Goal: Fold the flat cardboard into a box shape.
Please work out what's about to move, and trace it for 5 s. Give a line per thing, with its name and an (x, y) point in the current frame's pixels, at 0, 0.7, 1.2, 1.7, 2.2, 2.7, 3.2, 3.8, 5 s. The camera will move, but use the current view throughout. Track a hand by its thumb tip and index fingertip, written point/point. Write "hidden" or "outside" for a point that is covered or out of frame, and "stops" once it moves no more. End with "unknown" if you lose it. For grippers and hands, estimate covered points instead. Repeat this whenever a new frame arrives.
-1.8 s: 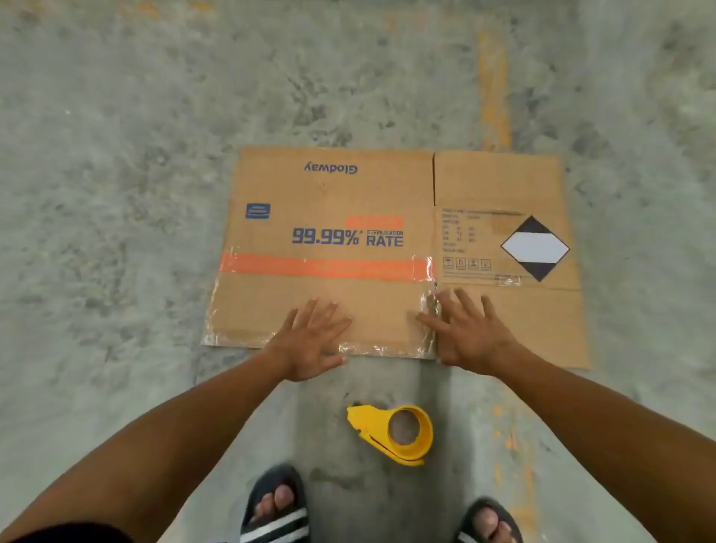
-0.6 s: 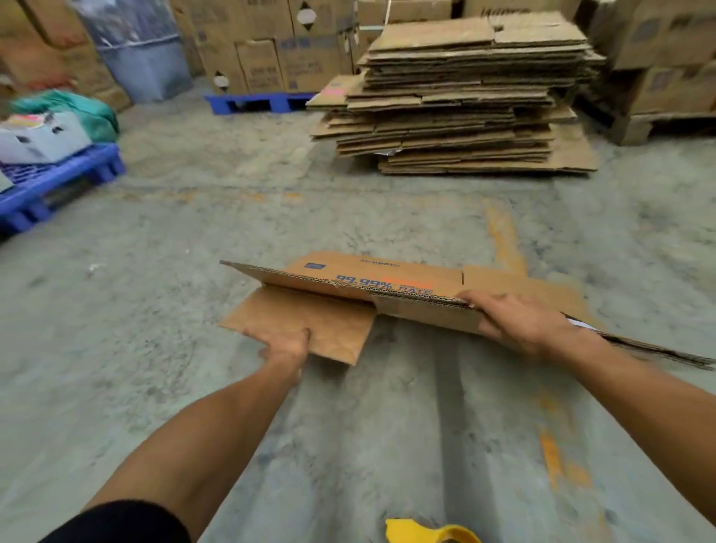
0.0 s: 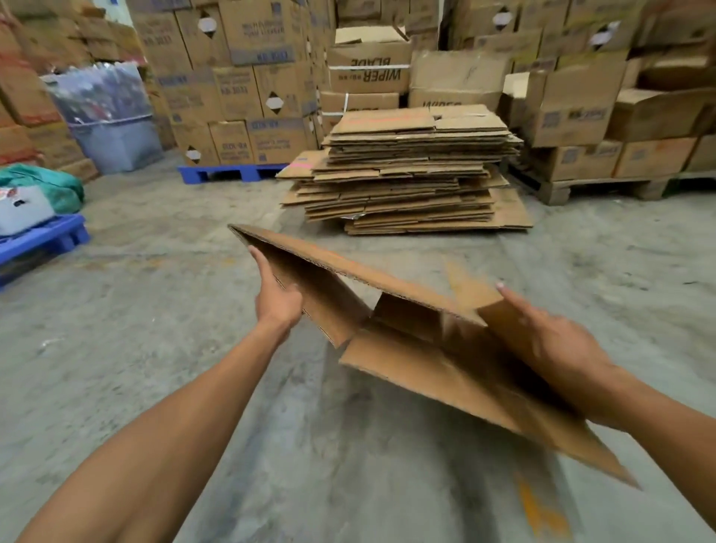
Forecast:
brown cardboard box with orange stripe: (420, 341) (431, 285) (416, 326) (406, 336) (410, 337) (407, 354) (401, 343) (408, 343) (420, 345)
left hand: (292, 285)/(247, 243) (278, 209)/(285, 180) (319, 250)/(323, 228) (340, 339)/(335, 318) (352, 365)/(340, 343) (343, 350)/(338, 337) (340, 313)/(340, 315) (338, 316)/(325, 295) (354, 323)/(349, 303)
right hand: (528, 326)/(501, 278) (541, 203)/(520, 174) (515, 205)/(519, 198) (464, 328)/(459, 306) (448, 209)/(442, 176) (449, 240)/(462, 244) (437, 261)/(463, 296) (487, 324)/(485, 301) outside

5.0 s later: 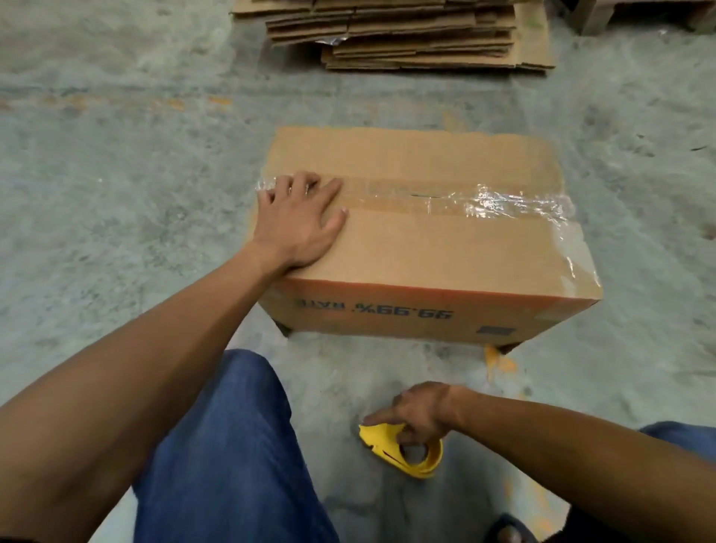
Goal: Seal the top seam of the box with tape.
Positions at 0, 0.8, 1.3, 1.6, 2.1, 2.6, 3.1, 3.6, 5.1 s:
brown cardboard box with orange stripe: (420, 235) (423, 247) (422, 251) stops
yellow tape dispenser: (401, 448) (393, 439) (400, 434) (391, 429) (434, 266) (528, 176) (558, 169) (546, 188) (377, 168)
left hand: (344, 207)/(336, 179) (342, 199)/(336, 175) (340, 201)/(336, 177) (337, 204)/(334, 179) (329, 164)/(335, 155) (435, 160)/(440, 226) (490, 210)/(496, 220) (482, 236)/(483, 234) (248, 158)/(245, 165)
right hand: (394, 434)/(361, 413) (417, 495)/(384, 447) (412, 466)/(371, 416) (378, 426)/(350, 397) (431, 222)/(390, 204) (575, 112)/(510, 83) (619, 101)/(554, 64) (593, 123)/(525, 96) (346, 161)/(332, 151)

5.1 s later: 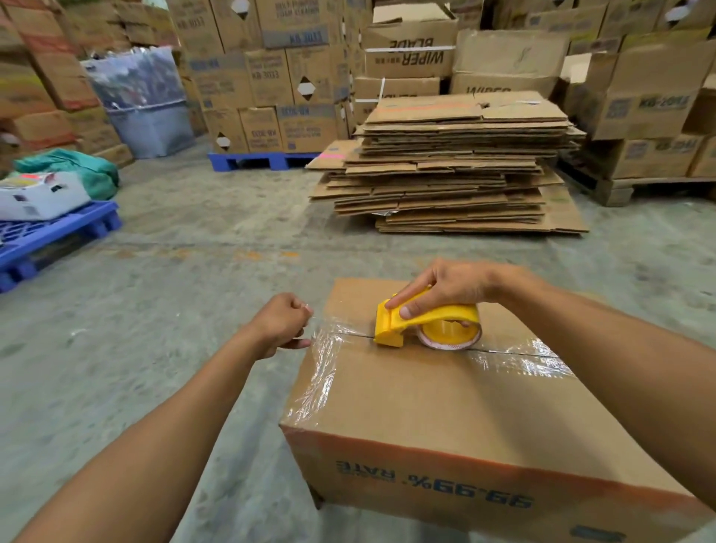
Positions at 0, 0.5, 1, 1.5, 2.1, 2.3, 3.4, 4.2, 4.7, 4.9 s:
yellow tape dispenser: (431, 322) (426, 324) (428, 325) (447, 327) (542, 339) (541, 339) (660, 349) outside outside outside
left hand: (309, 306)/(306, 312) (306, 331)/(311, 334) (290, 307)/(287, 288) (375, 346)/(372, 308) (428, 351)/(428, 302) (465, 353)/(460, 315) (561, 366)/(553, 325) (582, 370)/(546, 325) outside/(678, 398) (678, 340)/(682, 328)
right hand: (401, 315)/(387, 304) (394, 318)/(380, 310) (397, 318)/(383, 309) (420, 324)/(402, 311) (510, 339)/(486, 322) (509, 338)/(485, 323) (633, 348)/(594, 333) outside outside/(709, 422) outside

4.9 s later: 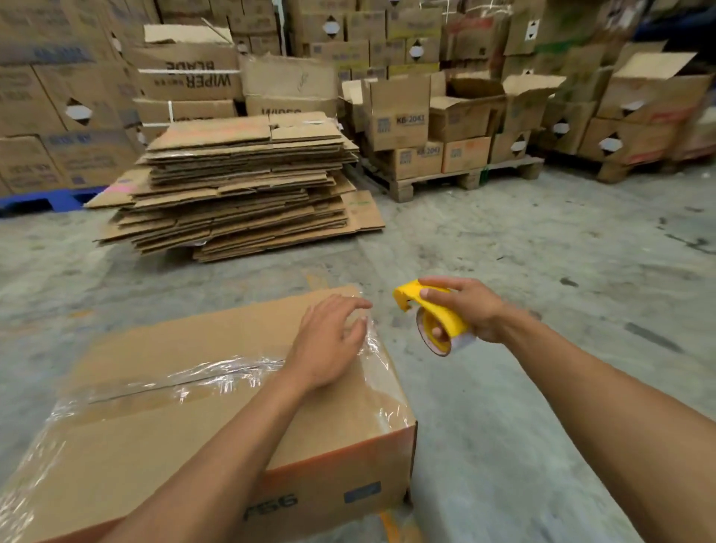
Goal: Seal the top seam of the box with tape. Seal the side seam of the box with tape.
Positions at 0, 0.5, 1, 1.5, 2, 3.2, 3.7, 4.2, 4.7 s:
yellow tape dispenser: (436, 318) (340, 324) (319, 339) (324, 396) (375, 365) (369, 345) (369, 347) (370, 353) (413, 488)
left hand: (363, 317)/(372, 305) (253, 277)/(287, 335) (266, 326)/(276, 332) (141, 382)/(145, 390) (303, 266)/(306, 277) (357, 278)/(357, 284) (353, 258)/(362, 278) (351, 303)/(374, 300) (352, 307)/(378, 302)
right hand: (422, 296)/(417, 285) (341, 279)/(317, 268) (312, 295)/(292, 286) (306, 362)/(289, 346) (348, 327)/(349, 316) (348, 311)/(357, 297) (349, 312)/(358, 300) (350, 310)/(347, 306) (387, 431)/(392, 407)

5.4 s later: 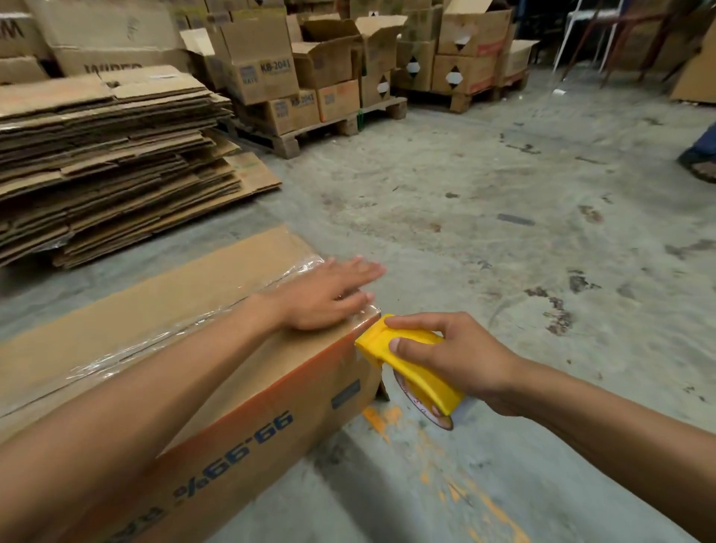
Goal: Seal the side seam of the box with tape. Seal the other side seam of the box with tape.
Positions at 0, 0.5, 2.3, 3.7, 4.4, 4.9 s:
brown cardboard box with orange stripe: (196, 386) (196, 386) (224, 376) (342, 307) stops
yellow tape dispenser: (412, 369) (464, 438) (307, 504) (202, 271) (272, 263) (284, 273)
left hand: (367, 294)/(382, 268) (379, 319)/(394, 305) (257, 290)/(260, 262) (232, 327)/(212, 294) (179, 274)/(216, 295) (218, 301)/(224, 303)
right hand: (388, 341)/(379, 321) (428, 401)/(424, 403) (271, 496)/(266, 498) (162, 218)/(121, 224) (242, 217)/(211, 225) (250, 234)/(218, 244)

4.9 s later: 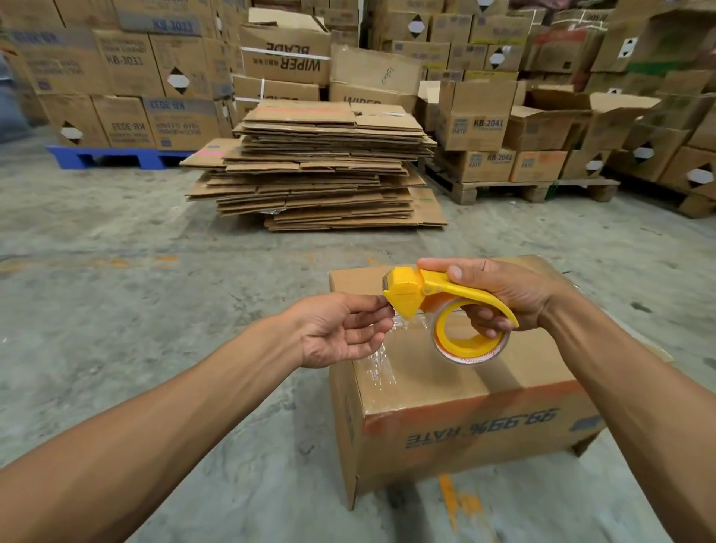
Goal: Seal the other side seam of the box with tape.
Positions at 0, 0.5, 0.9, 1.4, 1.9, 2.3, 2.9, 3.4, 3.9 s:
yellow tape dispenser: (454, 312) (503, 344) (403, 345) (379, 355) (373, 342) (372, 346) (374, 348) (431, 514) (430, 518)
left hand: (385, 308)/(391, 312) (321, 268)/(329, 268) (350, 250)/(354, 257) (348, 259)/(353, 266) (341, 275)/(347, 278) (323, 227)/(351, 244) (363, 287)/(388, 294) (378, 302)/(395, 291) (416, 352)/(440, 331)
right hand: (445, 270)/(411, 265) (491, 304)/(459, 291) (391, 298)/(390, 287) (369, 308)/(371, 292) (362, 298)/(361, 282) (363, 303)/(364, 289) (365, 304)/(360, 291) (420, 440)/(411, 412) (416, 458)/(409, 426)

